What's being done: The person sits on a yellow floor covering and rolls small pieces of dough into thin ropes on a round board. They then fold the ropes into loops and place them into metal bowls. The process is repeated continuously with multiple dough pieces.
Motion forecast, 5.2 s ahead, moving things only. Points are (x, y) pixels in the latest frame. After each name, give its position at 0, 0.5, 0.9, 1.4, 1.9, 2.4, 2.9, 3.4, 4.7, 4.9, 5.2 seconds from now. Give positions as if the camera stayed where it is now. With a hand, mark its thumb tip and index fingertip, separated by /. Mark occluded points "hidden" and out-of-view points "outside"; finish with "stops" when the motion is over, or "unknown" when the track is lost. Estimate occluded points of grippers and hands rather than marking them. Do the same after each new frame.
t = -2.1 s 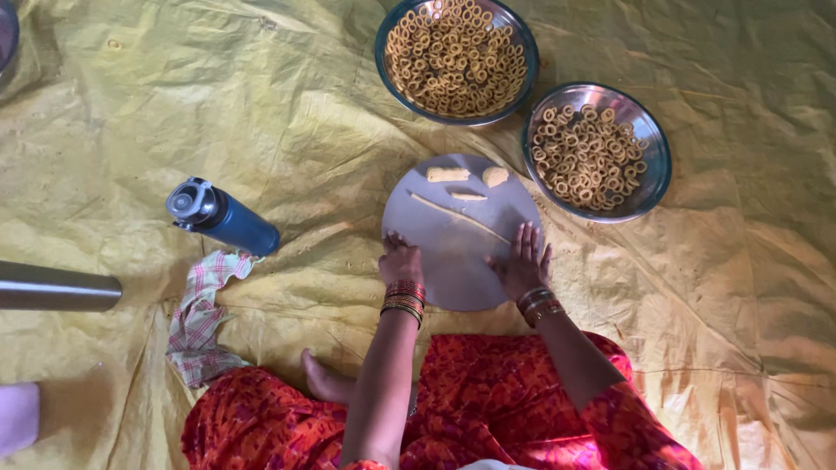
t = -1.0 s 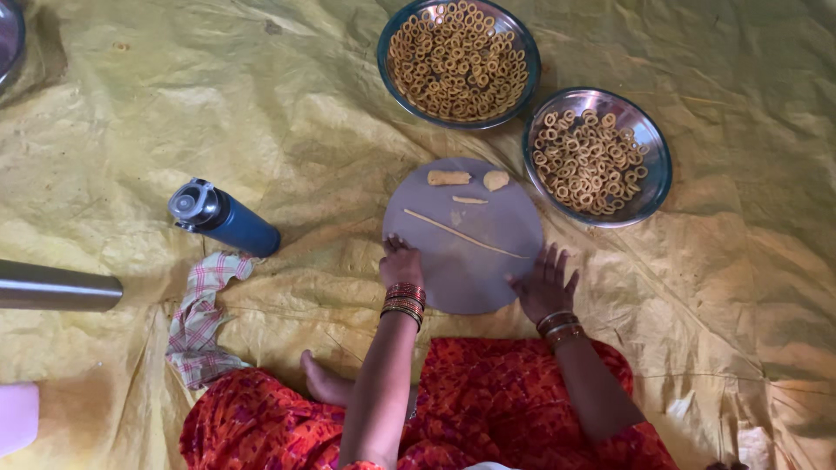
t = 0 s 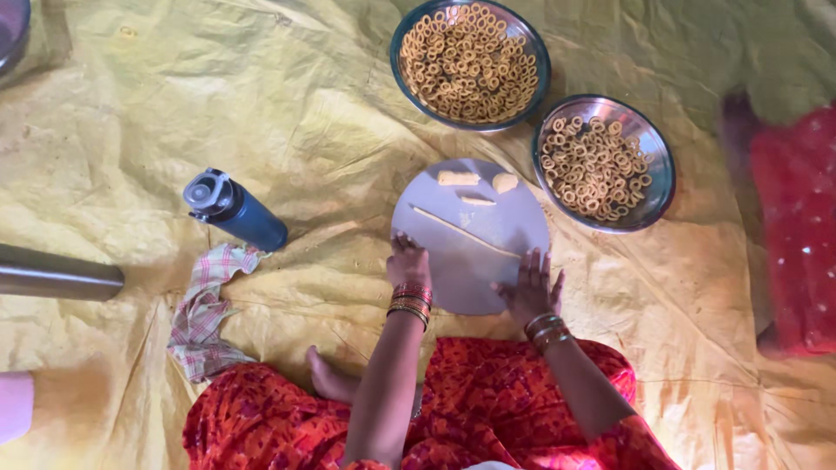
thin dough rope: (470, 235) (472, 236) (473, 237) (470, 239) (469, 245) (472, 263) (462, 271) (463, 253) (467, 252) (469, 230) (466, 254)
left hand: (412, 258)/(408, 238) (414, 254)/(408, 237) (413, 252)/(412, 239) (413, 254)/(411, 236) (418, 255)/(413, 237) (415, 271)/(415, 251) (385, 300)/(393, 276) (394, 311)/(407, 272) (390, 289)/(396, 266) stops
right hand: (493, 287)/(528, 254) (446, 250)/(482, 217) (446, 248)/(483, 216) (446, 253)/(480, 222) (443, 263)/(476, 231) (431, 294)/(464, 250) (420, 303)/(450, 266) (415, 272)/(440, 234) (434, 289)/(454, 249) (432, 242)/(462, 209) (427, 292)/(452, 251)

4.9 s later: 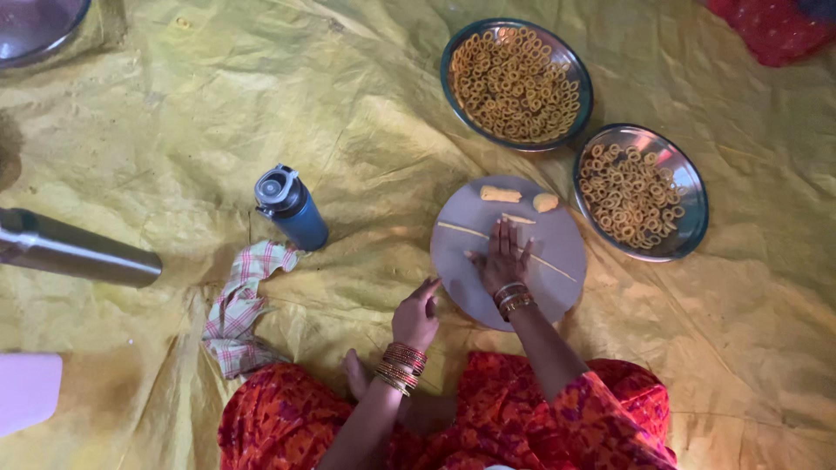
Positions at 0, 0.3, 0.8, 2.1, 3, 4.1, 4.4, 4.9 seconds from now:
thin dough rope: (507, 244) (503, 267) (507, 249) (500, 266) (492, 250) (492, 265) (498, 257) (491, 253)
left hand: (433, 298)/(440, 276) (432, 302)/(439, 280) (439, 305)/(444, 286) (439, 306)/(443, 287) (427, 304)/(434, 293) (423, 292)/(425, 277) (435, 279)/(438, 260) (539, 285)/(545, 266)
right hand: (469, 254)/(500, 223) (462, 303)/(489, 264) (483, 279)/(517, 247) (473, 299)/(504, 268) (443, 263)/(468, 226) (462, 300)/(482, 260) (478, 272)/(491, 244) (586, 226)/(584, 218)

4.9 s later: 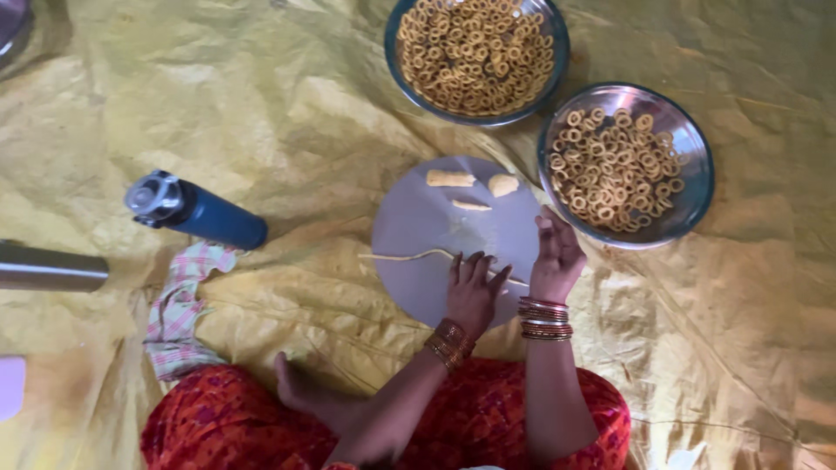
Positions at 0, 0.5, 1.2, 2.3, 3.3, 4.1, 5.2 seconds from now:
thin dough rope: (447, 255) (442, 258) (403, 273) (411, 272) (406, 274) (402, 269) (427, 266)
small dough ring: hidden hidden hidden hidden hidden (408, 265) (521, 165)
left hand: (501, 288)/(508, 267) (482, 264)/(481, 253) (410, 271)/(394, 245) (416, 267)/(414, 250) (405, 265)/(396, 247) (411, 274)/(398, 252) (525, 178)/(527, 157)
right hand: (546, 223)/(548, 211) (542, 225)/(537, 207) (435, 274)/(427, 268) (432, 270)/(422, 257) (418, 275)/(412, 263) (431, 264)/(423, 250) (517, 230)/(510, 222)

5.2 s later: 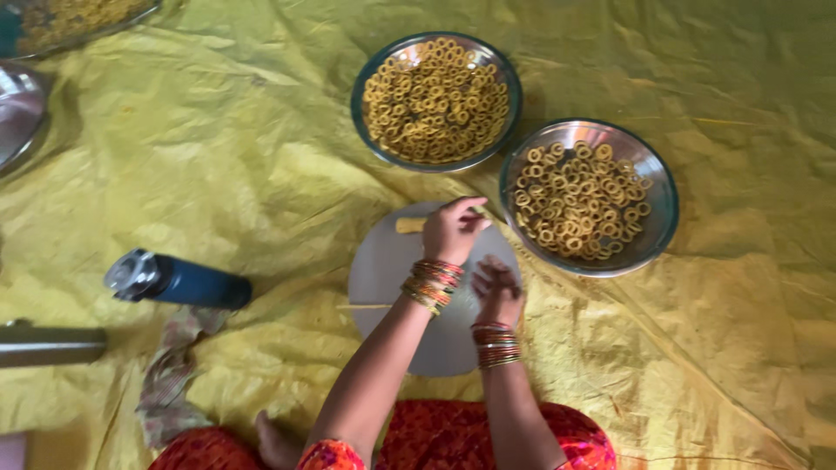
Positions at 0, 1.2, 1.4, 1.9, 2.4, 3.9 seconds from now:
thin dough rope: (381, 307) (381, 307) (381, 307) (390, 324) (385, 327) (377, 335)
left hand: (485, 221)/(484, 202) (520, 466)/(552, 456) (384, 310)/(385, 302) (402, 327)/(405, 329) (406, 323)/(400, 322) (383, 320)/(382, 307)
right hand: (498, 269)/(492, 261) (472, 274)/(471, 265) (473, 277)/(472, 266) (426, 312)/(421, 298) (428, 331)/(413, 311) (390, 324)/(387, 313)

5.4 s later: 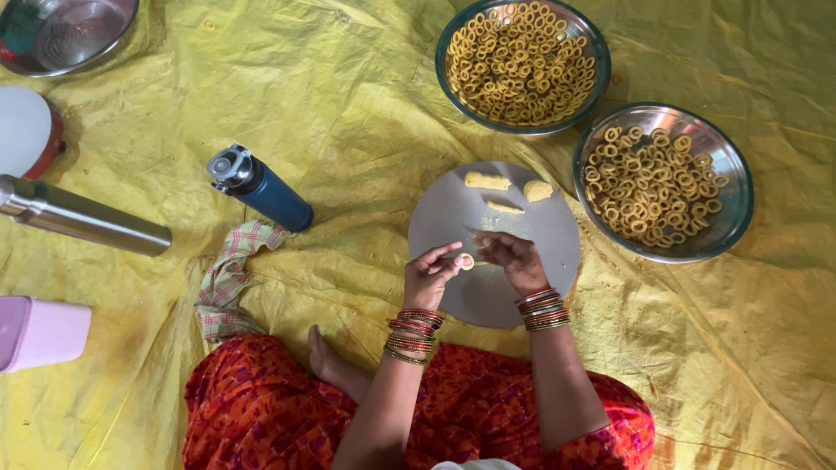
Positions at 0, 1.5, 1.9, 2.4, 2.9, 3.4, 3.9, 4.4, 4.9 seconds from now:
thin dough rope: (483, 264) (508, 247) (485, 248) (484, 235) (481, 241) (481, 252) stops
left hand: (461, 262)/(458, 245) (486, 238)/(489, 236) (471, 235)/(472, 227) (460, 242)/(459, 231) (463, 244)/(461, 232) (467, 253)/(463, 241) (470, 258)/(469, 246) (472, 256)/(470, 246) (466, 253)/(465, 236)
right hand: (492, 240)/(480, 231) (514, 238)/(520, 215) (487, 266)/(476, 250) (493, 248)/(486, 233) (488, 246)/(487, 233) (478, 254)/(477, 243) (492, 244)/(489, 233) (491, 249)/(489, 228) (490, 249)/(475, 244)

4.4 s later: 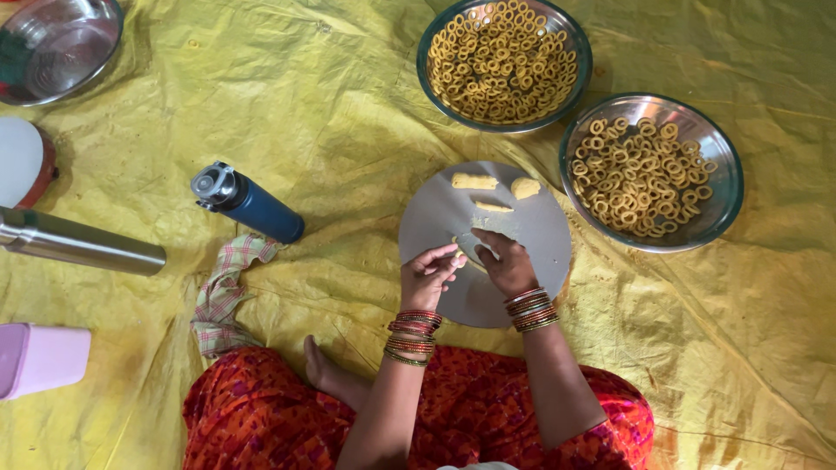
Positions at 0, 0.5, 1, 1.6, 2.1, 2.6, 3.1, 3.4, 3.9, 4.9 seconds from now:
thin dough rope: (470, 261) (465, 261) (476, 262) (476, 263) (471, 269) (475, 259) (474, 255) (472, 288) (480, 283) (493, 253)
small dough ring: (460, 258) (460, 255) (534, 204) hidden hidden hidden hidden hidden hidden hidden
left hand: (458, 259)/(456, 248) (452, 256)/(450, 239) (455, 258)/(457, 245) (448, 247)/(449, 243) (432, 301)/(422, 251) (426, 275)/(426, 264) (427, 284)/(427, 272) (426, 277)/(424, 258) (425, 276)/(424, 257) (428, 282)/(432, 254)
right hand: (478, 250)/(475, 230) (475, 251)/(460, 247) (564, 220)/(551, 211) (488, 251)/(492, 233) (463, 284)/(491, 242) (458, 272)/(497, 236) (460, 264)/(498, 232) (461, 336)/(494, 292) (472, 327)/(506, 284) (475, 269)/(508, 228)

